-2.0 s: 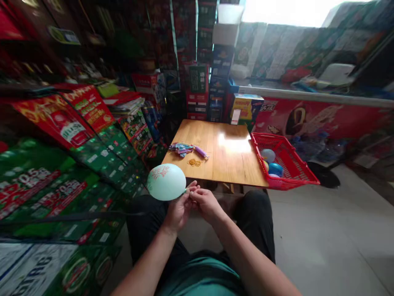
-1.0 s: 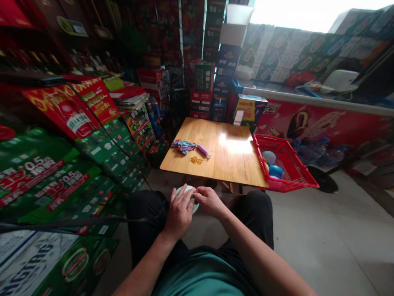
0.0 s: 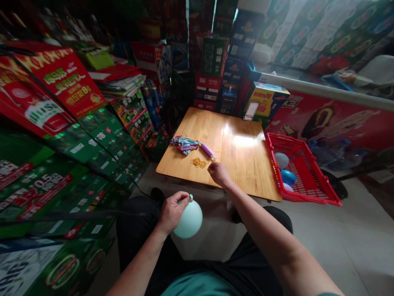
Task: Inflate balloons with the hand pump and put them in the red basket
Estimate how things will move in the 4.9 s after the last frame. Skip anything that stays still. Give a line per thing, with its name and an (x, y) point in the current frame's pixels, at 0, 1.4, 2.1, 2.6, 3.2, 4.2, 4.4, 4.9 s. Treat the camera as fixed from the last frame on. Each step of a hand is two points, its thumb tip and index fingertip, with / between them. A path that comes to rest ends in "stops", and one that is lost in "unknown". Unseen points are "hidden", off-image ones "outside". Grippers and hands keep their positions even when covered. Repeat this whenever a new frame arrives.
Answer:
mint green inflated balloon: (188, 219) (207, 220) (206, 221) (205, 212) (199, 216) (202, 216) (200, 214) (200, 218)
left hand: (190, 196)/(191, 199) (206, 193)/(205, 192) (208, 191)/(199, 187) (205, 191)/(202, 188) (204, 191)/(203, 186) (205, 192)/(203, 188) (206, 194)/(201, 189) (206, 195)/(201, 193)
right hand: (210, 169)/(208, 172) (207, 187)/(211, 193) (207, 190)/(211, 195) (206, 191)/(209, 193) (202, 191)/(204, 193) (202, 192)/(207, 194) (202, 190)/(206, 192) (200, 192)/(205, 195)

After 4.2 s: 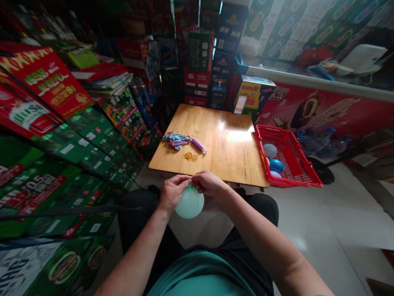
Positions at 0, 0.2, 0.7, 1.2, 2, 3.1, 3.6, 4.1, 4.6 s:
mint green inflated balloon: (190, 201) (188, 201) (188, 204) (184, 209) (188, 206) (237, 169) (268, 161) (267, 149) (283, 153)
left hand: (192, 180)/(191, 177) (193, 182)/(189, 178) (193, 183)/(190, 182) (190, 186)/(193, 182) (196, 182)/(195, 181) (252, 168)/(244, 161) (287, 156)/(285, 149) (286, 142)/(285, 134) (269, 153)/(266, 148)
right hand: (191, 181)/(195, 182) (190, 179)/(194, 180) (188, 181)/(193, 184) (188, 181)/(192, 186) (192, 185)/(193, 188) (272, 166)/(271, 168) (299, 163)/(299, 165) (287, 153)/(289, 154) (289, 159)/(288, 159)

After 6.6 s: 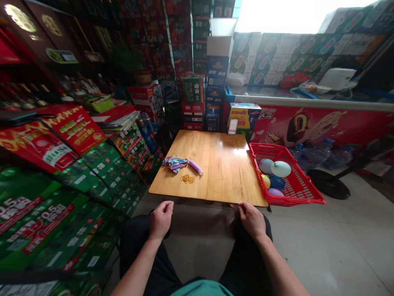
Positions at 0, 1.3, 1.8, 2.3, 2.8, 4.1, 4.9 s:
right hand: (241, 207)/(240, 208) (224, 192)/(222, 193) (202, 162)/(202, 163) (206, 160)/(206, 164) (204, 161)/(205, 164) (204, 164)/(205, 167) (200, 164)/(201, 168)

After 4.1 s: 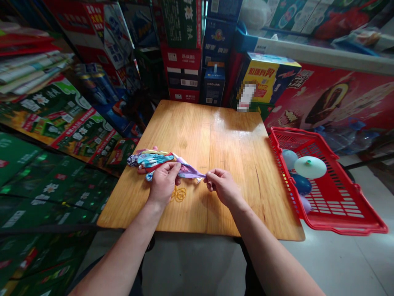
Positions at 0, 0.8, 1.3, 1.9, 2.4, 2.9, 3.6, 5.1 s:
purple balloon with blue print: (189, 174) (199, 172) (199, 173) (199, 173) (200, 175) (196, 178) (192, 171) (154, 167)
purple hand pump: (188, 168) (188, 168) (188, 168) (188, 168) (188, 168) (188, 168) (188, 168) (193, 176)
left hand: (181, 162)/(182, 167) (200, 176)/(198, 182) (200, 177)/(197, 184) (201, 177)/(197, 184) (200, 181)/(196, 187) (199, 175)/(198, 180) (196, 179)/(193, 189) (168, 164)/(165, 165)
right hand: (205, 174)/(207, 180) (198, 177)/(198, 182) (197, 180)/(200, 184) (197, 180)/(200, 186) (198, 182)/(201, 187) (194, 188)/(198, 190) (193, 186)/(191, 185) (206, 183)/(202, 180)

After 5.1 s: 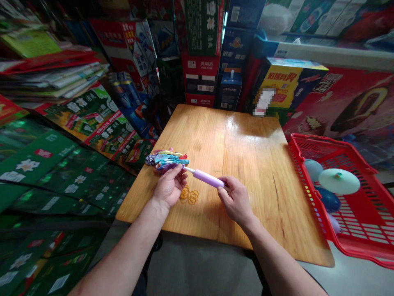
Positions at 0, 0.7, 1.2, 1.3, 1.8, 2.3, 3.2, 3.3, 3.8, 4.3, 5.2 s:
purple balloon with blue print: (171, 167) (171, 168) (171, 168) (171, 168) (172, 168) (174, 168) (179, 167) (179, 168) (179, 169) (179, 168) (179, 166)
left hand: (184, 165)/(181, 166) (187, 168)/(184, 168) (187, 168)/(185, 168) (187, 168)/(185, 168) (186, 168)/(185, 167) (189, 170)/(185, 169) (189, 172)/(185, 169) (187, 172)/(184, 170) (191, 181)/(190, 176) (190, 178)/(188, 175) (191, 176)/(188, 169)

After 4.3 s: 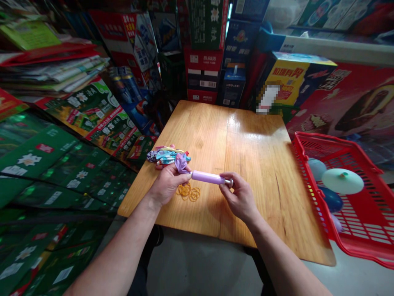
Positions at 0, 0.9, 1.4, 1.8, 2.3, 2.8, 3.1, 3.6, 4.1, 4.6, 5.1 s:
purple balloon with blue print: (181, 165) (182, 163) (182, 164) (173, 159) (165, 167) (162, 160) (162, 161) (167, 160) (166, 163) (164, 164) (154, 156)
purple hand pump: (208, 178) (207, 176) (206, 174) (197, 165) (206, 170) (206, 171) (202, 170) (206, 171) (208, 171) (208, 170) (195, 161)
left hand: (193, 175)/(191, 172) (194, 173)/(190, 166) (193, 166)/(194, 163) (181, 157)/(182, 153) (191, 167)/(191, 161) (190, 167)/(190, 162) (184, 161)/(185, 160) (191, 164)/(194, 159) (192, 165)/(194, 161) (189, 163)/(191, 157) (180, 156)/(182, 152)
right hand: (221, 183)/(220, 179) (217, 184)/(217, 179) (216, 184)/(217, 177) (237, 171)/(234, 172) (228, 176)/(227, 174) (227, 176)/(226, 175) (228, 174)/(227, 173) (226, 175)/(226, 173) (227, 176)/(227, 173) (230, 173)/(229, 172) (237, 172)/(238, 169)

